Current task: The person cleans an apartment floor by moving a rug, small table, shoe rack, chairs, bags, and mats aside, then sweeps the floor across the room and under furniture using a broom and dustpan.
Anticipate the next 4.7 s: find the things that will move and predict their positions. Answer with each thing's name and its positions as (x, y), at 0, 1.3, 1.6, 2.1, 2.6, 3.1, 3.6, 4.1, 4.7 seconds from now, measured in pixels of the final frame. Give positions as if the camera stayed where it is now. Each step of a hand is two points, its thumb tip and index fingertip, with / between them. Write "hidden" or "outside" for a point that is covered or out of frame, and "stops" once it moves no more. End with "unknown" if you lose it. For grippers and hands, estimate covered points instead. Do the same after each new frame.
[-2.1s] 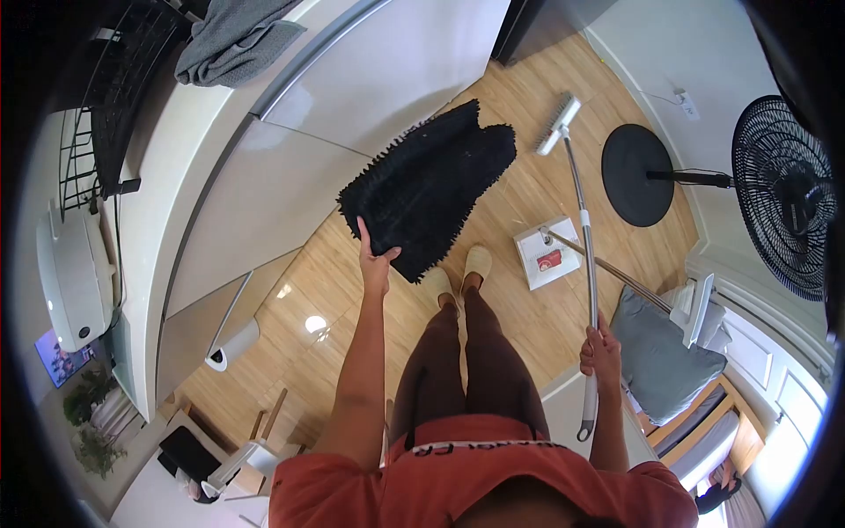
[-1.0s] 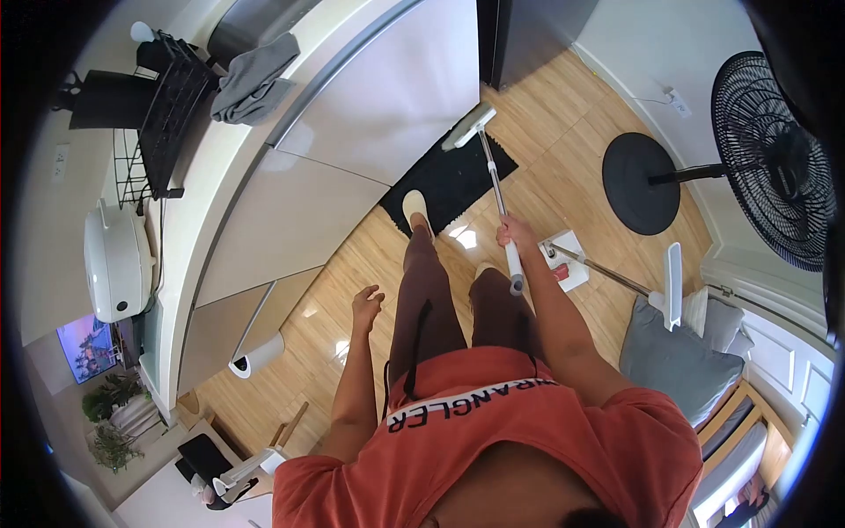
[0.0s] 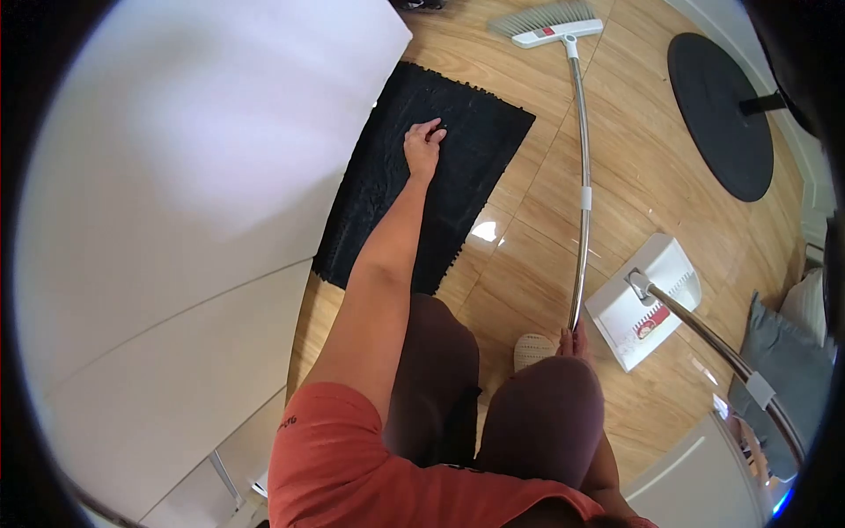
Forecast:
white broom with metal handle: (586, 206) (599, 278) (624, 275) (617, 295) (503, 126) outside outside outside outside
left hand: (440, 131)/(436, 122) (370, 211)/(340, 196) (406, 286)/(394, 257) (421, 317)/(416, 304) (430, 141)/(430, 129) (450, 146)/(455, 91) stops
right hand: (566, 330)/(570, 318) (589, 405)/(594, 404) (608, 404)/(611, 404) (620, 422)/(631, 418) (586, 286)/(604, 271) outside unknown

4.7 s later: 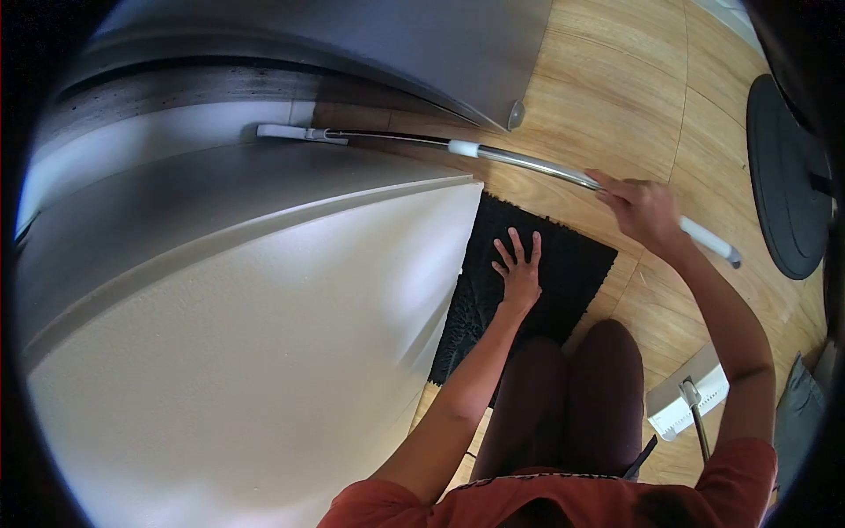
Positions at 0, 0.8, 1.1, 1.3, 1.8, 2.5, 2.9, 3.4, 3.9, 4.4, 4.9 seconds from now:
white broom with metal handle: (467, 149) (454, 132) (533, 157) (423, 214) (644, 502) outside outside (358, 525) (761, 315) (804, 220) (673, 188)
left hand: (536, 286)/(538, 233) (537, 289)/(537, 234) (589, 212)/(530, 173) (691, 22)/outside unknown
right hand: (598, 196)/(582, 165) (618, 169)/(604, 143) (796, 265)/(790, 196) unknown

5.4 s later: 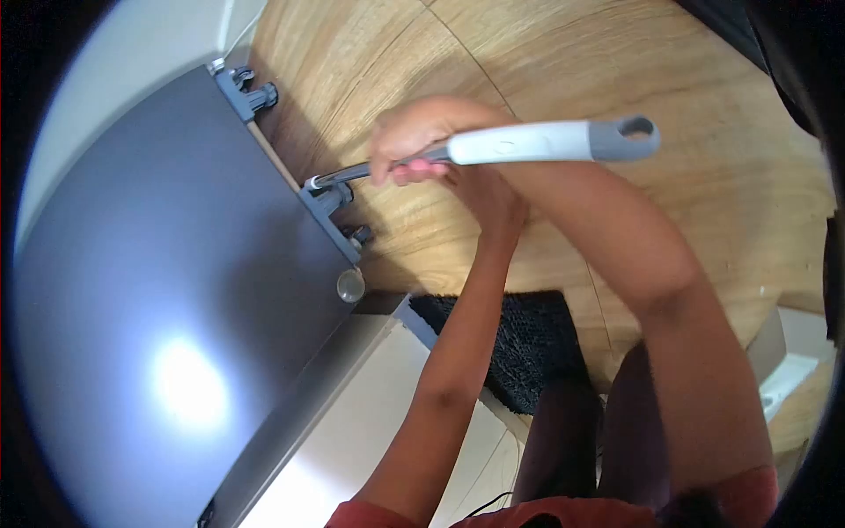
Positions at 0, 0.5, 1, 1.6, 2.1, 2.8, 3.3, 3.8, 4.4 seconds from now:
white broom with metal handle: (317, 183) (363, 104) (392, 100) (393, 29) (267, 126) (553, 78) (358, 256) hidden outside
left hand: (521, 159)/(458, 136) (511, 184)/(477, 164) (501, 167)/(463, 143) (491, 130)/(442, 110) (485, 139)/(441, 114) (353, 195)/(352, 196) unknown
right hand: (384, 184)/(400, 182) (419, 150)/(403, 154) (474, 163)/(443, 160) outside unknown

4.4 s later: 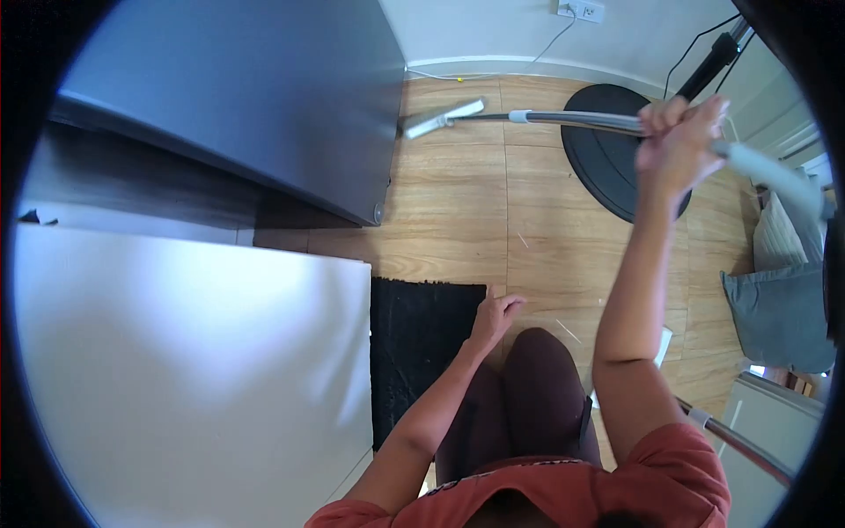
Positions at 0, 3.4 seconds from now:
white broom with metal handle: (523, 116) (694, 261)
left hand: (506, 308)/(519, 302) (442, 441)/(423, 408)

